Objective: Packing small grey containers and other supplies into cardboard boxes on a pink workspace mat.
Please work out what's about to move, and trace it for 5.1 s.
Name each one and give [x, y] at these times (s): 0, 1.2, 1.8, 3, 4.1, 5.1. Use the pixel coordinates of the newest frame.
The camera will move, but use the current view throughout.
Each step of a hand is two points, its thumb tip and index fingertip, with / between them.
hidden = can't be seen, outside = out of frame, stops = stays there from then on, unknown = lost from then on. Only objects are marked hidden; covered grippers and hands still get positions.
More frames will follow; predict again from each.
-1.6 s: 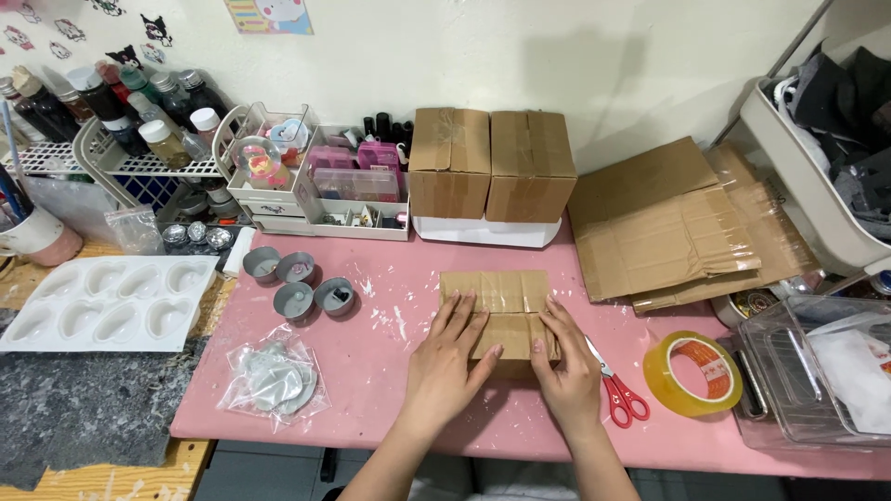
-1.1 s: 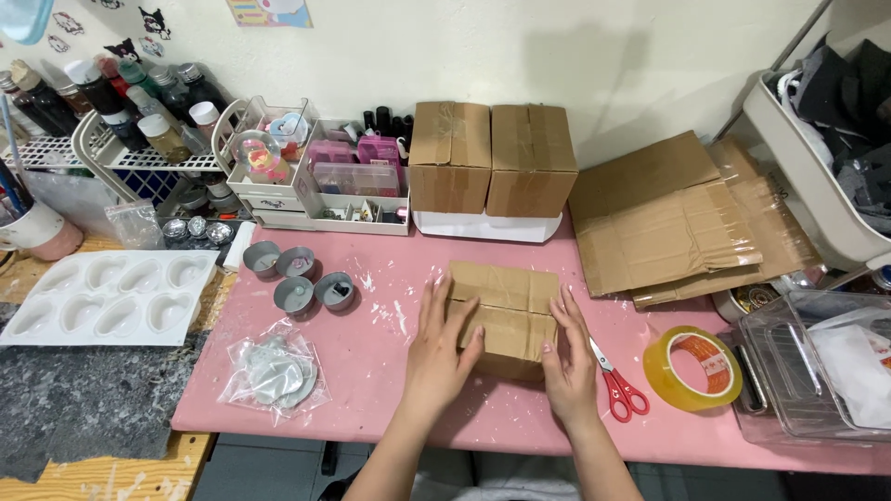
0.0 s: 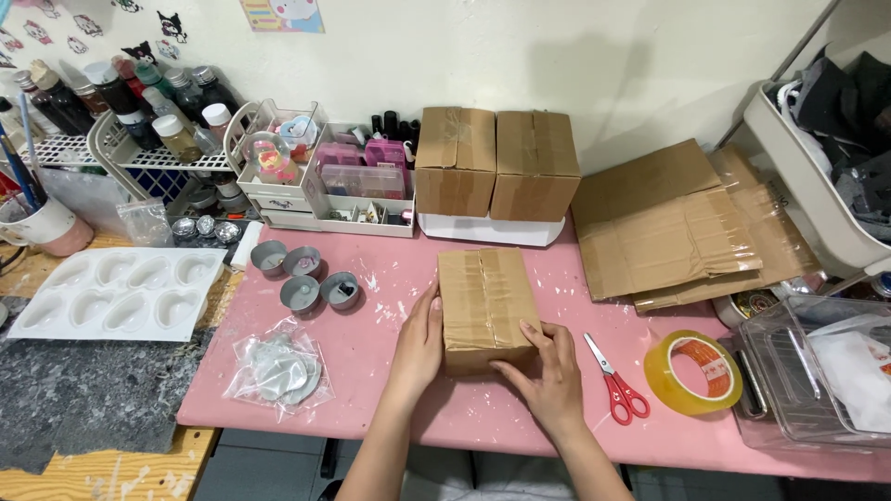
taped cardboard box: [487, 309] [468, 143] [450, 107] stops
foldable cardboard box: [667, 241] [667, 241] [667, 241] [661, 238] [611, 272] [521, 299]
left hand: [436, 301]/[437, 281] [451, 199]/[413, 152] [422, 173]/[407, 154] [531, 333]/[537, 323] [518, 330]/[524, 318] [432, 347]/[434, 327]
right hand: [496, 366]/[526, 321] [472, 209]/[505, 182] [481, 168]/[497, 162] [629, 266]/[629, 264] [583, 376]/[593, 356] [666, 375]/[585, 322]

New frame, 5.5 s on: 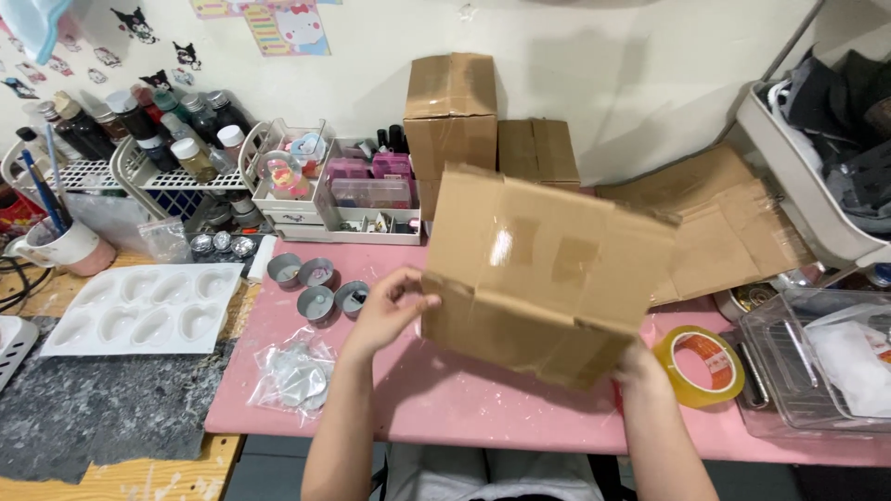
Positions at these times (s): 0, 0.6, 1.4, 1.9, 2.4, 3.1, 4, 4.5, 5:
foldable cardboard box: [540, 276] [511, 281] [510, 273] [508, 265] [507, 273] [515, 278] [534, 266] [515, 259] [509, 260]
left hand: [434, 302]/[431, 287] [423, 275]/[417, 238] [486, 338]/[477, 258] [480, 320]/[447, 256] [484, 338]/[458, 261] [486, 341]/[465, 265] [492, 335]/[484, 276] [484, 310]/[483, 269] [468, 292]/[475, 265]
right hand: [602, 310]/[587, 299] [585, 287]/[579, 266] [580, 290]/[572, 265] [601, 302]/[578, 275] [574, 342]/[562, 289] [579, 399]/[583, 273] [547, 339]/[601, 272] [539, 327]/[546, 276] [561, 302]/[546, 272]

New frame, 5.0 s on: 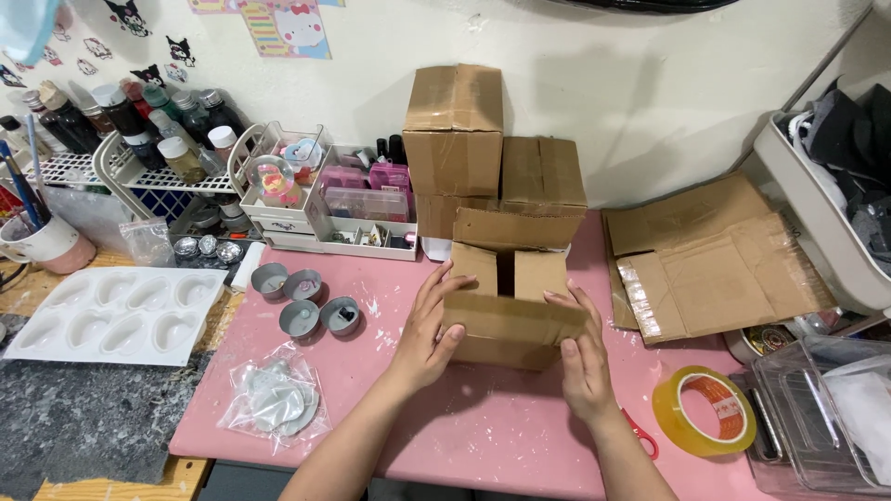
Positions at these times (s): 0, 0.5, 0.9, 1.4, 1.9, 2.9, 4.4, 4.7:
left hand: [464, 325]/[473, 293] [463, 309]/[435, 252] [464, 308]/[430, 249] [470, 313]/[481, 260] [474, 315]/[488, 277] [471, 307]/[444, 251] [482, 314]/[480, 296] [485, 318]/[495, 294]
right hand: [566, 341]/[550, 305] [558, 308]/[604, 253] [551, 291]/[556, 242] [556, 291]/[536, 270] [543, 322]/[517, 282] [544, 295]/[555, 256] [544, 309]/[522, 295] [504, 338]/[506, 304]

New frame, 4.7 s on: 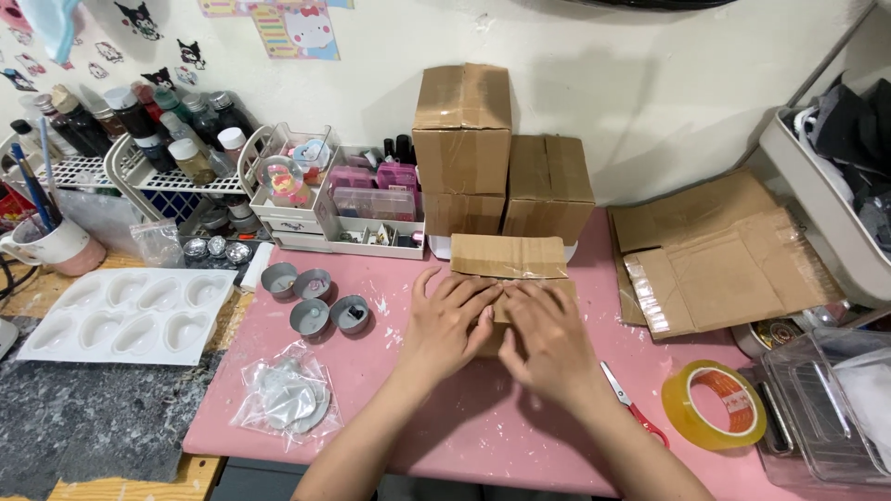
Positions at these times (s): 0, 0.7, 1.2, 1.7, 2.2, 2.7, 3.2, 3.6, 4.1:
foldable cardboard box: [510, 296] [504, 296] [504, 293] [502, 296] [503, 296] [514, 292] [514, 348] [523, 332] [512, 311]
left hand: [489, 311]/[498, 287] [479, 305]/[476, 285] [487, 305]/[491, 272] [491, 306]/[482, 273] [490, 313]/[486, 280] [489, 333]/[450, 237] [450, 316]/[453, 240] [447, 274]/[465, 279] [445, 282]/[439, 273]
right hand: [509, 331]/[510, 297] [529, 318]/[537, 294] [504, 321]/[518, 273] [547, 296]/[551, 274] [535, 312]/[531, 281] [538, 343]/[570, 247] [597, 304]/[553, 265] [548, 284]/[536, 275] [552, 291]/[550, 282]

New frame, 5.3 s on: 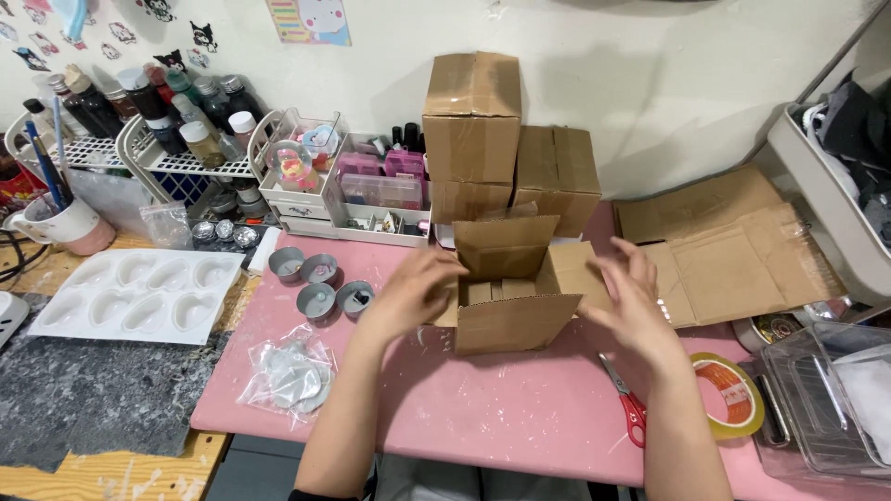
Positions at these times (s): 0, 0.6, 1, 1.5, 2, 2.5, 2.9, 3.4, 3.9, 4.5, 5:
foldable cardboard box: [512, 288] [518, 297] [523, 309] [530, 316] [520, 308] [517, 309] [532, 316] stops
grey cup with black piece: [355, 299] [355, 299] [355, 299] [355, 299] [360, 286] [365, 275] [539, 296] [546, 307] [552, 316] [545, 318] [545, 318]
grey cup with pale piece: [316, 301] [316, 301] [316, 301] [316, 301] [316, 301] [316, 301] [316, 301] [316, 301] [316, 301] [319, 298] [459, 281]
left hand: [452, 296]/[458, 274] [492, 347]/[474, 245] [503, 355]/[491, 268] [501, 363]/[500, 301] [398, 277]/[382, 245] [374, 300]/[360, 272] [542, 325]/[550, 268] [549, 321]/[564, 300] [539, 331]/[545, 288] [346, 307]/[296, 288] [462, 310]/[450, 250]
right hand: [579, 309]/[595, 257] [561, 303]/[576, 277] [565, 308]/[575, 296] [554, 293]/[595, 270] [575, 303]/[601, 291] [586, 309]/[586, 298] [560, 354]/[577, 303] [561, 349]/[581, 309] stops

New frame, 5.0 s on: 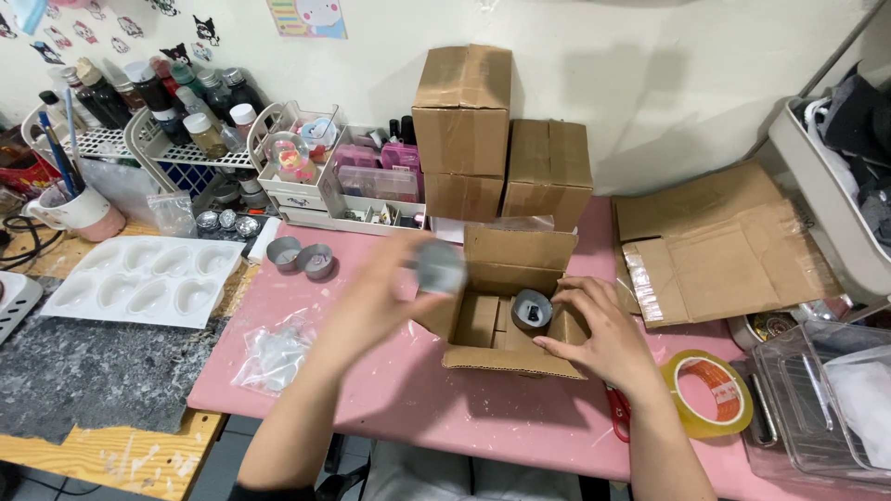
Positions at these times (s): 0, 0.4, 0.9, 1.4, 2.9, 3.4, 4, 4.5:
foldable cardboard box: [512, 306] [505, 306] [507, 308] [503, 310] [496, 317] [514, 317] stops
grey cup with pale piece: [437, 267] [527, 331] [519, 343] stops
clear bag with grey piece: [273, 356] [273, 356] [273, 356] [289, 358] [472, 285] [516, 296] [488, 325] [486, 323]
clear bags with grey discs: [281, 370] [281, 370] [281, 370] [305, 371] [348, 328] stops
left hand: [442, 297]/[430, 237] [511, 346]/[532, 319] [500, 350]/[529, 318] [295, 331]/[250, 319] [481, 272]/[469, 235] [489, 355]/[472, 304] [491, 365]/[462, 298] [490, 361]/[465, 300]
right hand: [539, 341]/[560, 301] [539, 341]/[571, 261] [542, 331]/[565, 265] [542, 333]/[562, 270] [511, 316]/[504, 272] [529, 297]/[536, 290] [494, 319]/[502, 286] [508, 330]/[509, 301]

